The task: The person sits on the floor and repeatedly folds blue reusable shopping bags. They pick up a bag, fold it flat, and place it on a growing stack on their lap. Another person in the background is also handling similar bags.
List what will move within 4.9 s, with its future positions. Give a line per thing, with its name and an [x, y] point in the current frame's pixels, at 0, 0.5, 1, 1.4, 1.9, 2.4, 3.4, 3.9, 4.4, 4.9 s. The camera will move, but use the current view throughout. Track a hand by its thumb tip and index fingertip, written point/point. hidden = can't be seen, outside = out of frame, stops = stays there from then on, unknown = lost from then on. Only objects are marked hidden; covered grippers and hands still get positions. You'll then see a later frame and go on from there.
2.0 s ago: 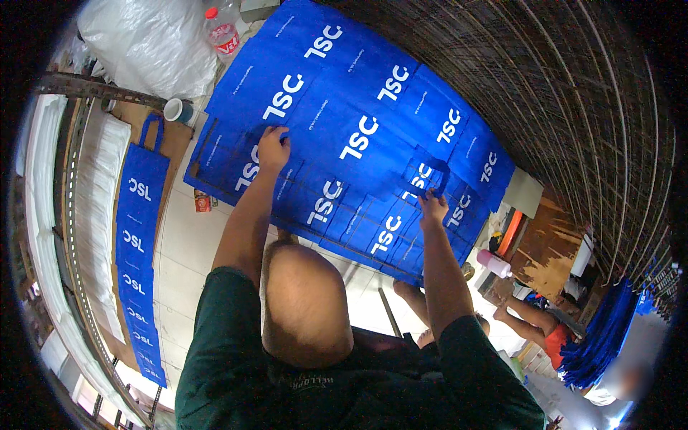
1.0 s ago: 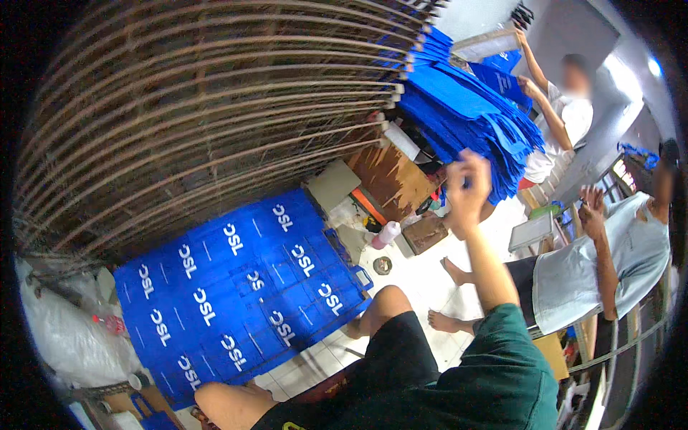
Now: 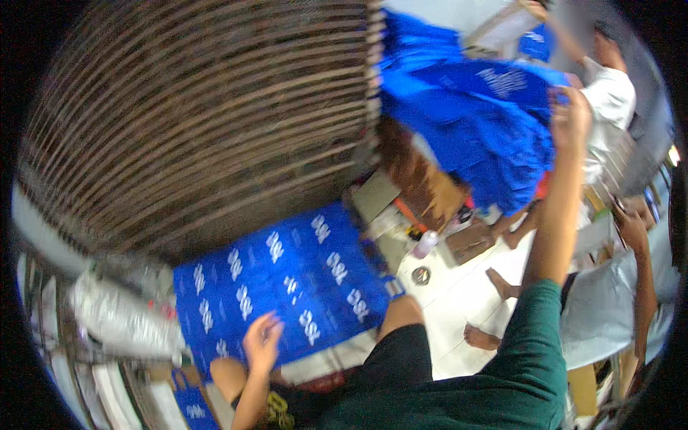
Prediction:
blue OSL tote bag: [495, 83] [333, 310] [285, 297] [282, 282] stops
left hand: [277, 332]/[269, 318] [260, 321]/[293, 308] [255, 315]/[251, 306] [260, 312]/[254, 304] [266, 319]/[263, 316] [265, 318]/[263, 315] [242, 317]/[239, 317] [248, 313]/[243, 315] [226, 321]/[233, 310] [278, 351]/[272, 332]
right hand: [555, 93]/[557, 80] [419, 286]/[419, 239] [335, 278]/[329, 266] [332, 284]/[326, 269] [335, 289]/[332, 278] [336, 289]/[334, 278] [348, 308]/[352, 301] [460, 311]/[467, 300] [535, 362]/[531, 368] [463, 302]/[466, 294]

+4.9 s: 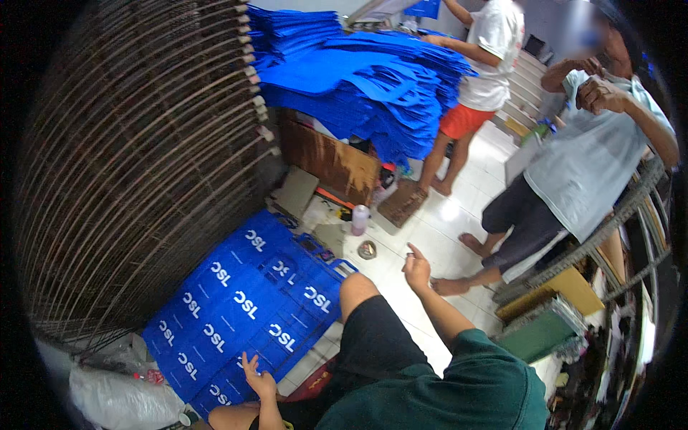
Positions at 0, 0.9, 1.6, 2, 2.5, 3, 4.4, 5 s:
blue OSL tote bag: hidden [369, 48] [348, 77] [291, 282] [287, 293] [271, 263] [277, 274] [278, 275]
left hand: [261, 373]/[245, 357] [245, 372]/[244, 372] [275, 283]/[315, 273] [250, 328]/[270, 313] [260, 325]/[254, 322] [261, 311]/[247, 303] [269, 319]/[267, 312] [270, 319]/[266, 314]
right hand: [408, 255]/[407, 246] [414, 34]/[409, 47] [467, 32]/[463, 16] [352, 209]/[365, 207] [331, 241]/[330, 236] [319, 243]/[319, 241] [325, 258]/[321, 256] [325, 259]/[323, 256]

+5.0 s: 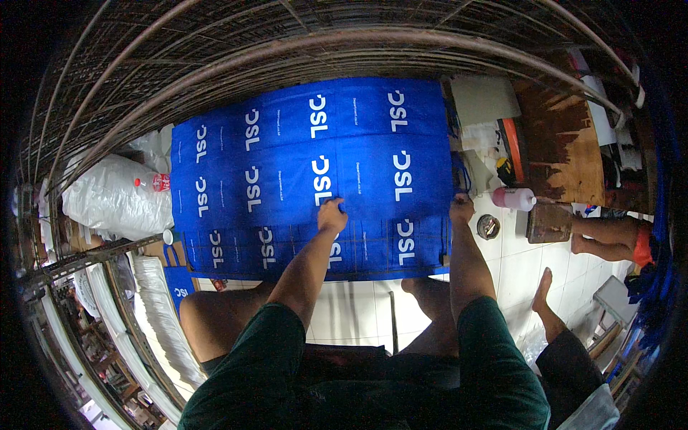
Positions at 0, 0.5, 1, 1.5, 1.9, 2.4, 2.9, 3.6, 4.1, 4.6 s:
left hand: [341, 213]/[341, 201] [307, 242]/[302, 231] [296, 247]/[290, 224] [236, 297]/[230, 266] [336, 356]/[333, 327] [323, 326]/[313, 305] [310, 324]/[299, 307] [333, 334]/[325, 314] [398, 396]/[416, 341] [193, 306]/[247, 263]
right hand: [454, 203]/[455, 197] [412, 200]/[418, 191] [435, 318]/[439, 308] [447, 310]/[452, 297] [460, 342]/[468, 330] unknown

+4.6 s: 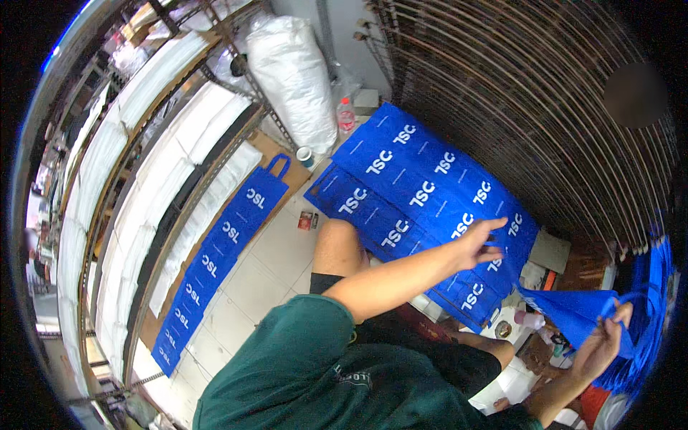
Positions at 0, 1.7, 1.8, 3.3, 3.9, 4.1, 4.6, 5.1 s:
blue OSL tote bag: [575, 312] [340, 197] stops
left hand: [505, 217]/[494, 224] [306, 204]/[299, 201] [306, 204]/[299, 201] [343, 185]/[331, 165] [420, 334]/[428, 321] [417, 332]/[418, 324] [422, 330]/[417, 322] [430, 324]/[427, 313]
right hand: [610, 324]/[616, 317] [396, 246]/[400, 244] [397, 247]/[400, 245] [585, 317]/[590, 316] [435, 324]/[442, 309] [441, 315]/[438, 309] [448, 310]/[447, 306] [487, 327]/[492, 322]

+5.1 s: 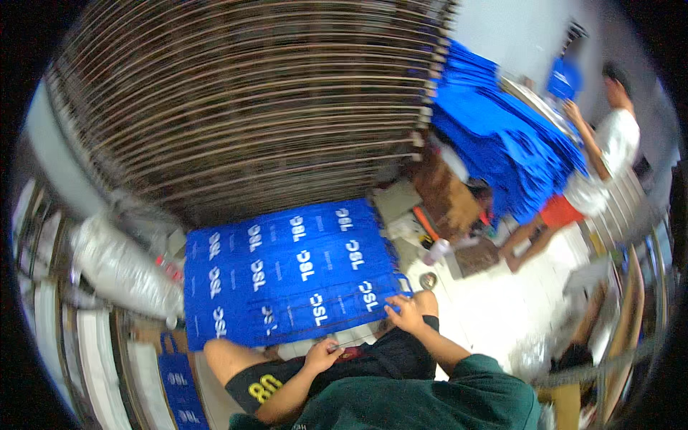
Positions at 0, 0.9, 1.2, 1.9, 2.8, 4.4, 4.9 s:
blue OSL tote bag: hidden hidden hidden hidden hidden [522, 121] [491, 155]
left hand: [345, 351]/[338, 347] [345, 352]/[337, 345] [343, 351]/[337, 346] [345, 351]/[337, 345] [305, 316]/[298, 304] [206, 287]/[176, 260] [345, 275]/[341, 258]
right hand: [387, 310]/[389, 303] [427, 301]/[434, 301] [433, 298]/[439, 304] [419, 309]/[429, 310] [423, 308]/[430, 312] [545, 154]/[543, 140] unknown

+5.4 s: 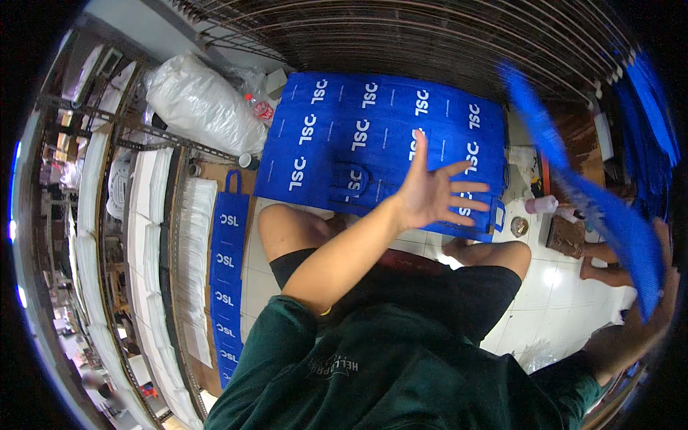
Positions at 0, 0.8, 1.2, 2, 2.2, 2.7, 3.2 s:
blue OSL tote bag: [586, 199] [340, 168] [344, 184] stops
left hand: [412, 132]/[475, 167] [297, 173]/[304, 151] [307, 202]/[308, 185] [311, 202]/[309, 196] [309, 202]/[308, 195] [310, 203]/[308, 197] [302, 206]/[298, 201]
right hand: [639, 249]/[658, 217] [421, 207]/[415, 191] [407, 210]/[400, 199] [405, 208]/[405, 201] [405, 210]/[405, 204] [406, 210]/[408, 204] [412, 222]/[418, 209]

